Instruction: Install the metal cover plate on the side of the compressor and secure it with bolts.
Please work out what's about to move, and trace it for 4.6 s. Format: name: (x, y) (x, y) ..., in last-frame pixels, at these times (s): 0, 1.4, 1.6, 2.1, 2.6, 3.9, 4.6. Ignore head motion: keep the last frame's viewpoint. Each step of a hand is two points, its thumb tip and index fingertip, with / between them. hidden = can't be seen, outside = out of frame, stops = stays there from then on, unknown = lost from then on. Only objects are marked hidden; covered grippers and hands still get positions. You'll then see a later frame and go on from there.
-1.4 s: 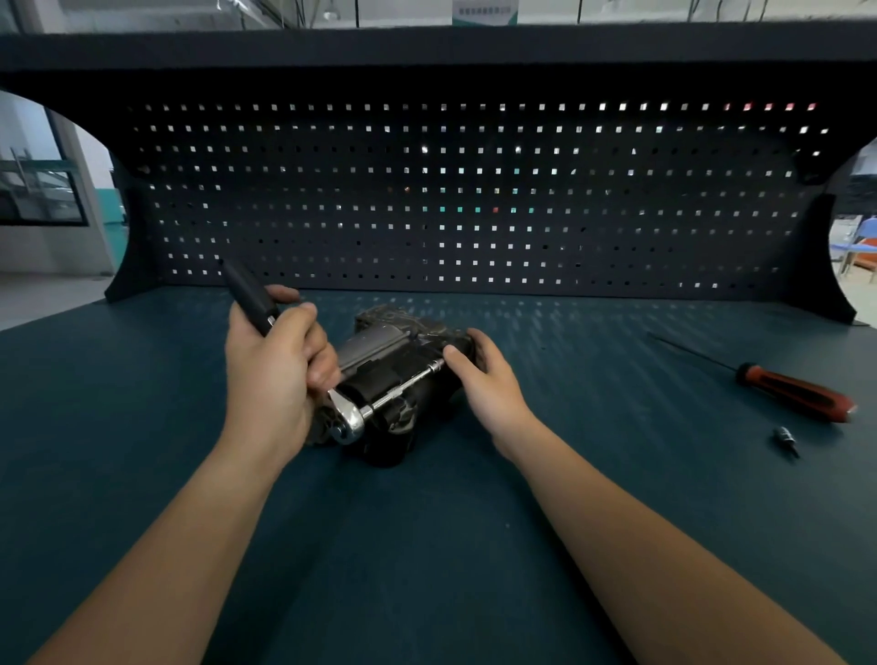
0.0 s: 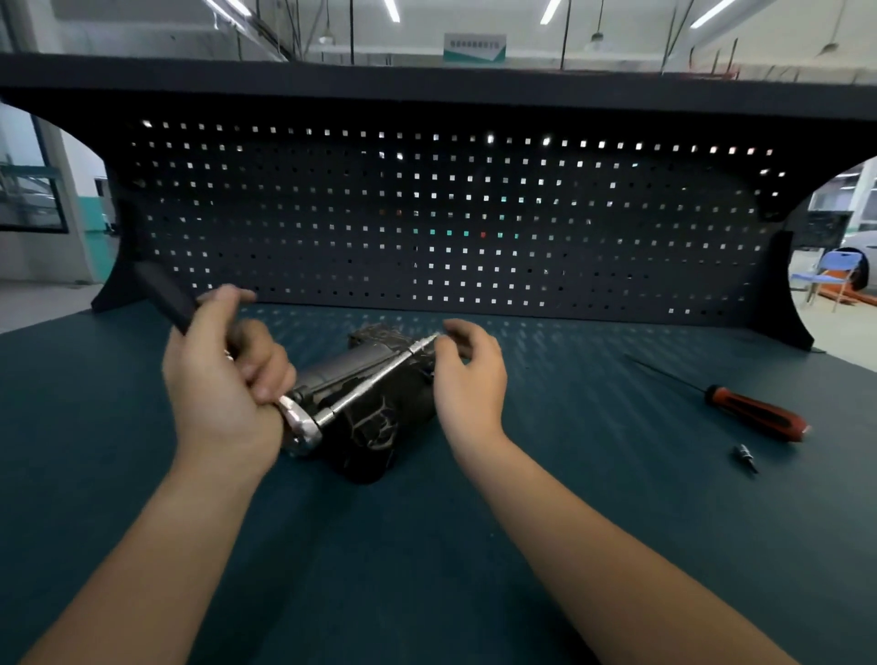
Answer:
gray and black metal compressor: (367, 398) (361, 402) (359, 400) (412, 409) (448, 410) (494, 408) (509, 403)
black-handled ratchet wrench with extension: (293, 422) (450, 517) (510, 428) (685, 420) (694, 406) stops
left hand: (241, 288)/(244, 308) (269, 362)/(276, 390) (267, 349)/(278, 392) (364, 376)/(365, 409) (393, 383)/(402, 419) (454, 381)/(458, 419) (448, 316)/(444, 309)
right hand: (442, 334)/(435, 319) (523, 533)/(543, 531) (579, 452)/(610, 477) (696, 416)/(688, 441) (693, 412)/(701, 424) (537, 418)/(547, 375) (561, 401)/(569, 373)

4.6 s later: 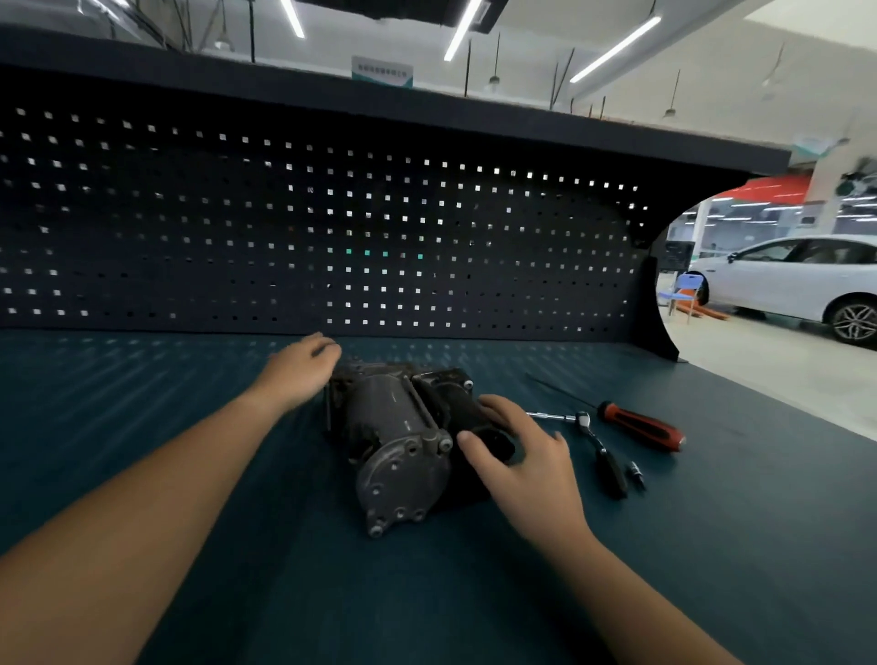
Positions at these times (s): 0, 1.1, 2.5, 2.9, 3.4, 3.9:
gray and black metal compressor: (408, 439) (366, 451) (370, 431) stops
left hand: (338, 343)/(336, 335) (286, 467)/(238, 450) (292, 480)/(263, 419) (287, 477)/(261, 433) (284, 476)/(260, 427) (286, 476)/(260, 424)
right hand: (458, 436)/(466, 404) (463, 461)/(507, 392) (448, 461)/(461, 434) (595, 438)/(600, 416) (605, 472)/(608, 461) (672, 477)/(669, 464)

